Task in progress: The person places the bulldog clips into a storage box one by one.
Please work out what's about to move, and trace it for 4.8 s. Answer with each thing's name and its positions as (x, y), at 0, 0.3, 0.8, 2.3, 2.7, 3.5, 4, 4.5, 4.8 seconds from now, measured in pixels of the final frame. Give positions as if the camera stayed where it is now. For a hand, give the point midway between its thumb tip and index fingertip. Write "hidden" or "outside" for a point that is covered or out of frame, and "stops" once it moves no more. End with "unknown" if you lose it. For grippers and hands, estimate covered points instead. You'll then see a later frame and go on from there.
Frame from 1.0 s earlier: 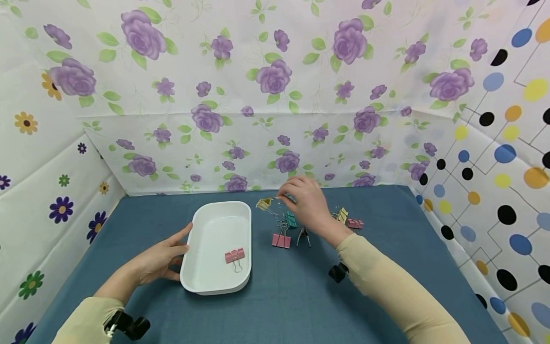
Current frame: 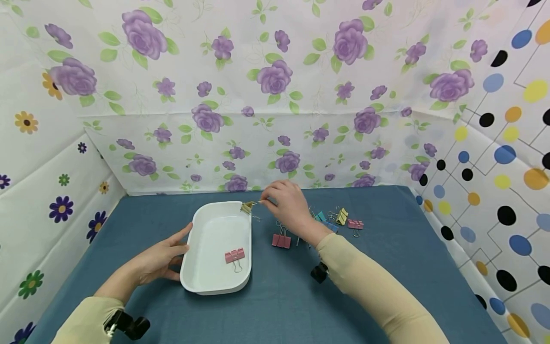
yellow bulldog clip: (247, 207) (240, 209) (231, 212) (207, 268) stops
right hand: (259, 201) (253, 203) (244, 206) (252, 200) (267, 197) (309, 192) (329, 189) (341, 194) (350, 198)

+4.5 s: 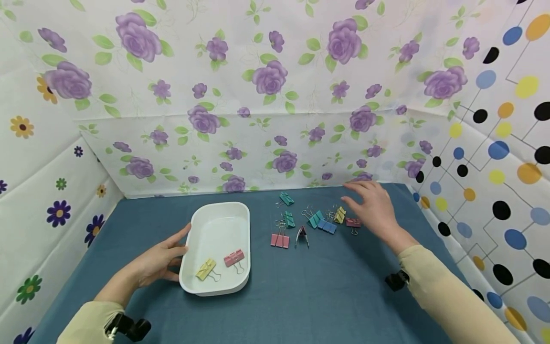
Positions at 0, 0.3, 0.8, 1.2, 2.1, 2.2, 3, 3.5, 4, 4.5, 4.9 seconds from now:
right hand: (338, 192) (347, 197) (351, 204) (353, 212) (354, 223) (354, 224) (353, 224) (352, 223) (353, 221) stops

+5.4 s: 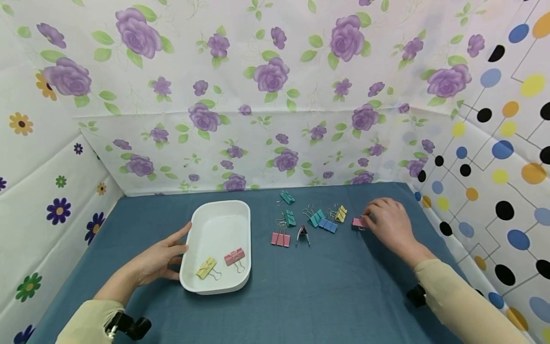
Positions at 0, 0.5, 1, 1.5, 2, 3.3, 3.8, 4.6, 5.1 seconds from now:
pink bulldog clip: (358, 223) (360, 217) (363, 211) (364, 204) (363, 196) (337, 188) (325, 189) (304, 191) (294, 192)
right hand: (358, 216) (361, 211) (364, 206) (366, 199) (367, 191) (340, 182) (328, 182) (308, 182) (297, 184)

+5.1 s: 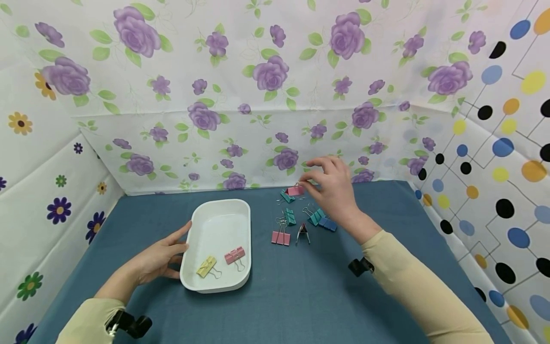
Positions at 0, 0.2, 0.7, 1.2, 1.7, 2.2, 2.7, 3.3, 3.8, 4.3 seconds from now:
pink bulldog clip: (294, 191) (289, 192) (277, 194) (263, 205) (254, 203) (240, 205) (232, 209) (229, 233) stops
right hand: (297, 183) (292, 184) (280, 185) (265, 195) (256, 195) (242, 196) (232, 200) (236, 199) (242, 195) (253, 188)

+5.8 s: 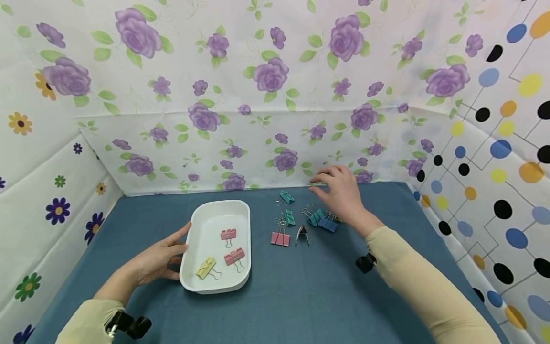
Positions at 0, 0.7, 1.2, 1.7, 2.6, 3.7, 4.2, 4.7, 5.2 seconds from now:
right hand: (307, 186) (326, 186) (332, 187) (335, 191) (335, 202) (333, 208) (334, 207) (340, 205) (345, 200)

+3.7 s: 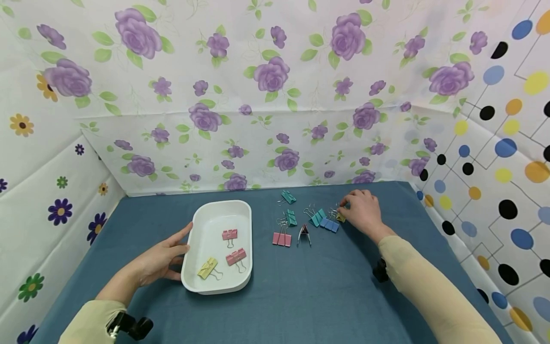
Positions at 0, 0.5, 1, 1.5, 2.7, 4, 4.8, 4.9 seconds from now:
yellow bulldog clip: (341, 216) (342, 216) (347, 213) (351, 207) (352, 195) (341, 192) (326, 193) (323, 193)
right hand: (335, 208) (336, 207) (342, 205) (347, 200) (350, 191) (338, 188) (323, 188) (321, 189)

